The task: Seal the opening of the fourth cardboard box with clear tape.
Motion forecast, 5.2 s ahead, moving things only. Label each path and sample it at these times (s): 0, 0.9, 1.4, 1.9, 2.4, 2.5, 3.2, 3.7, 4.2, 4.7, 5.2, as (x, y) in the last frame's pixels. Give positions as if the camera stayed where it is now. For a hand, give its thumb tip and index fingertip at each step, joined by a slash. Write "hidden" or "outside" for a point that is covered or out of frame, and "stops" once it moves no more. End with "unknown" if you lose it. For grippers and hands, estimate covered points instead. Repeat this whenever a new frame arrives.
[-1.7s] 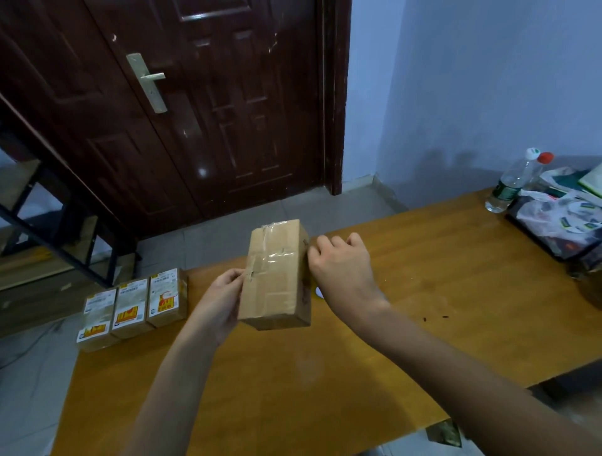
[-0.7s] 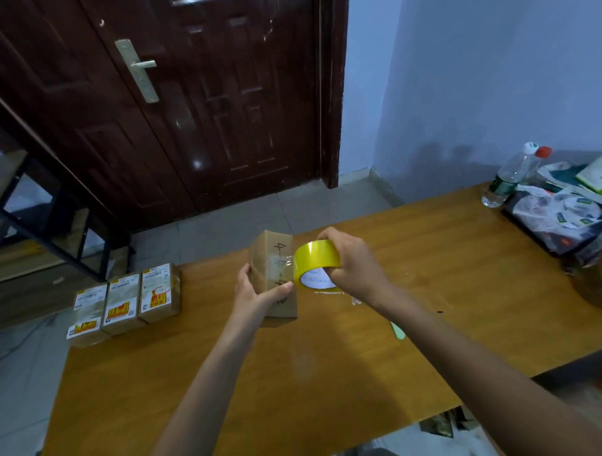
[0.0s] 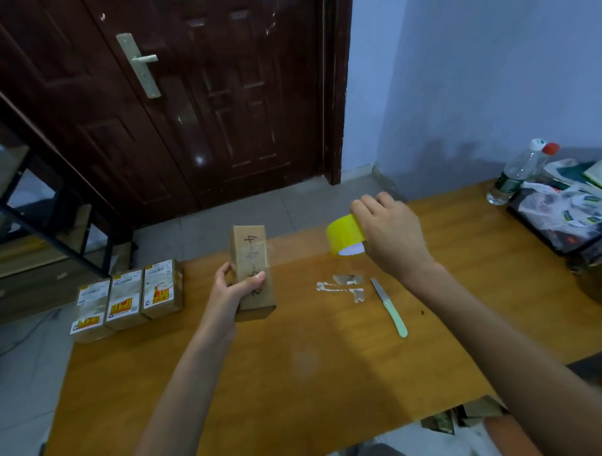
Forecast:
cardboard box with red-stamped white label: (252, 271) (260, 252) (266, 251) (303, 271) (284, 273) (271, 268) (266, 258) (260, 249) (277, 247) (293, 262) (284, 270)
yellowish roll of clear tape: (346, 236) (323, 258) (318, 259) (322, 271) (325, 284) (327, 281) (331, 242) (330, 253) (321, 273) (317, 270) (313, 266)
left hand: (268, 275)/(238, 261) (238, 262)/(264, 241) (250, 254)/(279, 235) (269, 250)/(283, 256) (312, 299)/(266, 268) (276, 276)/(253, 270) (258, 259)/(273, 253) (238, 255)/(260, 245) (253, 251)/(278, 240) (279, 257)/(295, 259) (298, 296)/(281, 276)
right hand: (377, 227)/(362, 218) (352, 256)/(338, 240) (326, 255)/(324, 235) (329, 265)/(324, 263) (332, 266)/(333, 256) (332, 263)/(336, 253) (350, 243)/(336, 223) (356, 250)/(338, 237) (341, 256)/(327, 247) (323, 267)/(323, 258) (320, 267)/(316, 242)

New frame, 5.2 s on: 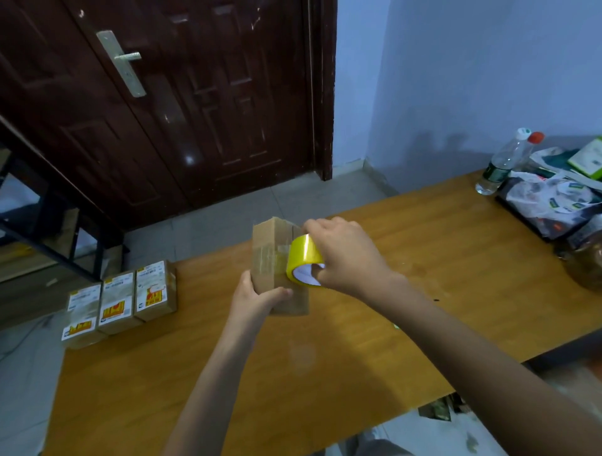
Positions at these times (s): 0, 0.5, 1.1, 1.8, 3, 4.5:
cardboard box with red-stamped white label: (277, 266) (273, 280) (254, 283) (235, 295) (268, 350) (272, 341)
yellowish roll of clear tape: (306, 261) (329, 272) (342, 272) (358, 280) (360, 328) (351, 315)
left hand: (292, 292)/(275, 272) (276, 299)/(270, 287) (248, 294)/(254, 287) (225, 310)/(238, 301) (259, 358)/(238, 352) (270, 313)/(262, 317)
right hand: (313, 262)/(308, 237) (338, 288)/(338, 266) (355, 282)/(355, 266) (385, 287)/(366, 276) (364, 334)/(353, 316) (366, 315)/(351, 293)

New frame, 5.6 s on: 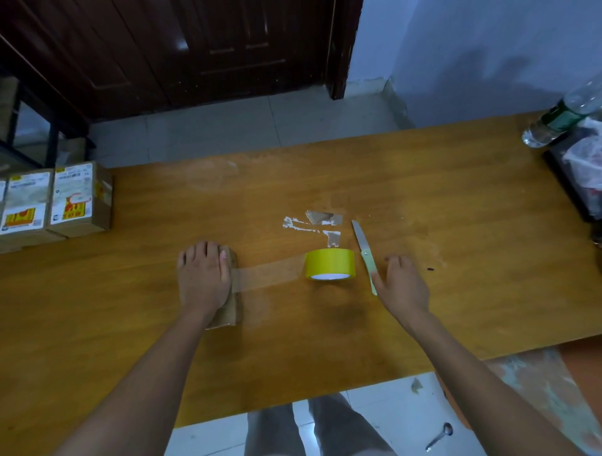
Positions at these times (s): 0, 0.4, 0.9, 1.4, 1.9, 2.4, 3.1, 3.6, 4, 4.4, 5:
cardboard box with red-stamped white label: (221, 288) (220, 288) (220, 289) (220, 286) (216, 289) (215, 289) (209, 290) (205, 296) (198, 296) (198, 291) (180, 264)
knife with pale green handle: (366, 256) (373, 258) (235, 287) (208, 311) (223, 303) (228, 303) (257, 307) (353, 265) stops
left hand: (220, 253)/(213, 258) (220, 251)/(215, 257) (211, 249)/(205, 245) (212, 259)/(204, 255) (211, 262)/(206, 253) (211, 261)/(204, 253) (201, 262)/(192, 259) (198, 266)/(189, 260) (191, 262)/(183, 245) (195, 289)/(183, 287) (178, 266)/(184, 258)
right hand: (376, 271)/(388, 261) (380, 274)/(387, 274) (307, 288)/(301, 297) (240, 319)/(248, 321) (243, 317)/(251, 314) (238, 318)/(247, 317) (262, 325)/(267, 327) (357, 273)/(365, 264) (362, 261)/(374, 255) (213, 298)/(239, 271) (164, 284)/(196, 231)

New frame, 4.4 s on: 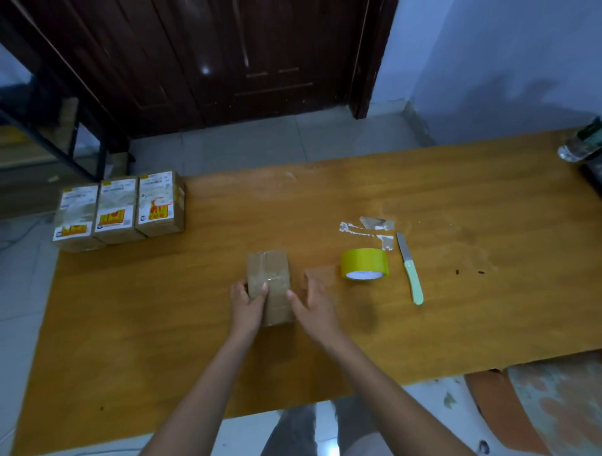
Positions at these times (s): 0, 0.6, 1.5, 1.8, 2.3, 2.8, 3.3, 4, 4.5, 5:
cardboard box with red-stamped white label: (270, 287) (276, 256) (287, 255) (295, 250) (317, 244) (358, 217) (373, 215) (369, 224) (360, 229) (359, 235)
left hand: (267, 284)/(252, 284) (269, 259)/(268, 254) (270, 238)/(263, 230) (263, 232)/(272, 228) (295, 226)/(288, 215) (314, 205)/(338, 201) (341, 200)/(362, 204) (340, 202)/(332, 204) (351, 206)/(345, 223) (347, 220)/(347, 222)
right hand: (288, 292)/(307, 270) (276, 270)/(297, 226) (286, 243)/(319, 217) (311, 231)/(325, 215) (327, 225)/(340, 208) (390, 185)/(381, 175) (405, 189)/(397, 176) (388, 210)/(363, 219) (382, 206)/(375, 200) (360, 225)/(359, 219)

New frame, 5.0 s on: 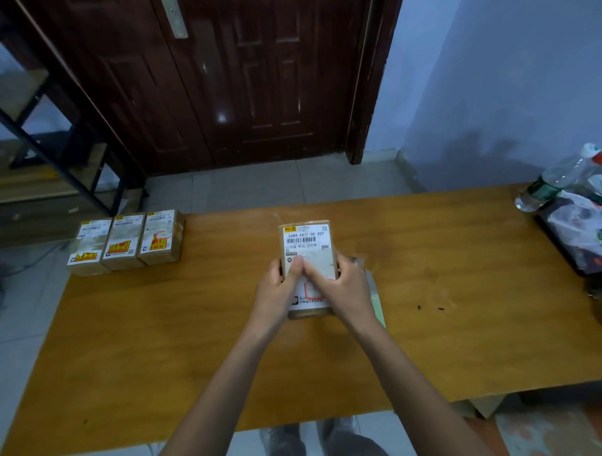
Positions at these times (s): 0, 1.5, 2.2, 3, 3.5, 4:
cardboard box with red-stamped white label: (309, 268) (330, 269) (204, 319) (172, 247) (192, 225) (197, 229)
left hand: (298, 256)/(302, 257) (296, 266)/(322, 259) (155, 307)/(182, 316) (148, 244)/(153, 243) (146, 234)/(149, 235) (100, 235)/(106, 233)
right hand: (304, 260)/(311, 256) (357, 248)/(351, 234) (209, 307)/(213, 301) (184, 240)/(193, 239) (201, 219)/(209, 219) (205, 224)/(210, 223)

